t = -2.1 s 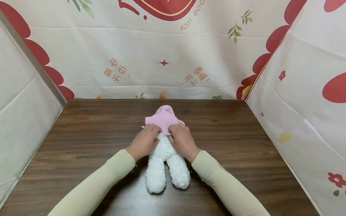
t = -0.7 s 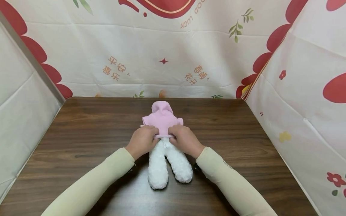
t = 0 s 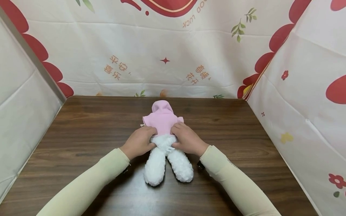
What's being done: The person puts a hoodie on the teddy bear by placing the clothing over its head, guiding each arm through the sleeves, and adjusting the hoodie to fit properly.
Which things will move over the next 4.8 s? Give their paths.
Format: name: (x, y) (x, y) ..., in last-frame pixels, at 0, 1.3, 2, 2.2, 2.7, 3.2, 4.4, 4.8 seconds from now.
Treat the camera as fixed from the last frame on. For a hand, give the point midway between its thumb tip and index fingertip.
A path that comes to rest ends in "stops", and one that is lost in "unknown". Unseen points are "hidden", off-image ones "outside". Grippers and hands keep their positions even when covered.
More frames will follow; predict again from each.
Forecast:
left hand: (158, 141) (160, 139) (164, 141) (163, 142) (166, 136) (169, 132) (166, 136) (165, 135)
right hand: (180, 140) (180, 138) (179, 141) (177, 138) (173, 129) (174, 132) stops

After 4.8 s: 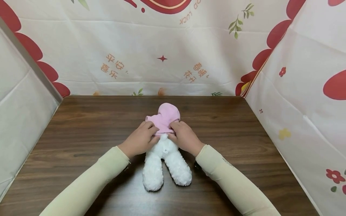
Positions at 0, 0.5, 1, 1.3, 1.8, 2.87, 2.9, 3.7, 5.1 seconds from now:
left hand: (164, 134) (159, 135) (159, 137) (154, 137) (157, 136) (163, 131) (163, 131) (161, 131) (152, 121)
right hand: (175, 132) (177, 135) (179, 137) (180, 137) (178, 136) (171, 127) (171, 127) (172, 129) (170, 132)

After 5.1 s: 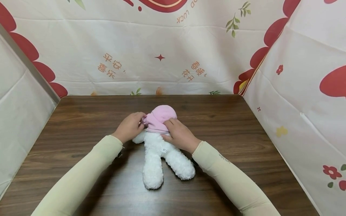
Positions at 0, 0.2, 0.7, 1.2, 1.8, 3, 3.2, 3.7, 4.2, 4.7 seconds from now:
white plush teddy bear: (157, 143) (157, 143) (157, 143) (157, 142) (157, 143) (161, 140) (162, 140) (161, 139) (162, 134) (163, 137)
small pink hoodie: (159, 119) (160, 120) (159, 120) (158, 120) (158, 119) (160, 116) (160, 116) (160, 116) (162, 111) (162, 115)
left hand: (150, 121) (149, 120) (148, 121) (142, 126) (155, 129) (158, 135) (157, 133) (160, 135) (162, 127) (158, 133)
right hand: (168, 131) (169, 131) (169, 131) (170, 131) (169, 131) (176, 132) (176, 130) (174, 133) (174, 127) (180, 132)

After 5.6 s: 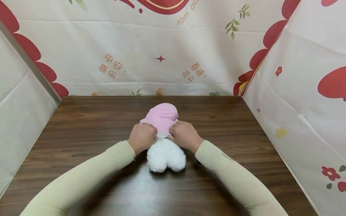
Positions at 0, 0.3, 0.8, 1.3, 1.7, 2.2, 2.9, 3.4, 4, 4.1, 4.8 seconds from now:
left hand: (157, 137) (157, 140) (154, 144) (164, 126) (161, 132) (160, 116) (166, 115) (160, 121) (161, 129) stops
right hand: (178, 137) (177, 140) (171, 133) (169, 128) (169, 132) (168, 135) (169, 133) (169, 133) (169, 132) (170, 131) (170, 124)

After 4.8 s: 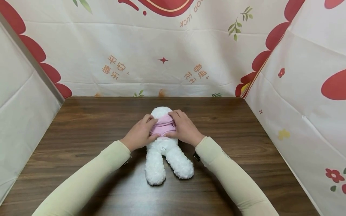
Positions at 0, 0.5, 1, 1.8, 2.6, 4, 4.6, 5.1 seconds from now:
white plush teddy bear: (162, 143) (163, 142) (163, 142) (162, 142) (162, 140) (164, 138) stops
left hand: (164, 128) (163, 129) (161, 129) (161, 130) (158, 135) (158, 135) (163, 134) (159, 133)
right hand: (173, 125) (174, 132) (171, 130) (171, 127) (178, 127) (181, 137) (182, 136) (177, 136)

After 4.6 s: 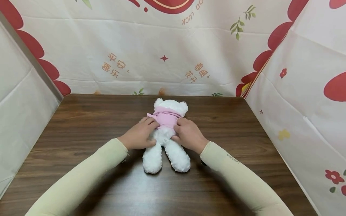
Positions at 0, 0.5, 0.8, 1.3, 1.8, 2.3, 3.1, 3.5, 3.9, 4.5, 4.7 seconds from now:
left hand: (163, 133) (158, 132) (157, 134) (163, 130) (165, 132) (165, 132) (162, 136) (159, 128) (157, 131) (153, 123) (152, 122)
right hand: (182, 135) (177, 135) (178, 136) (179, 135) (177, 135) (177, 132) (179, 138) (180, 131) (180, 134) (181, 125) (178, 126)

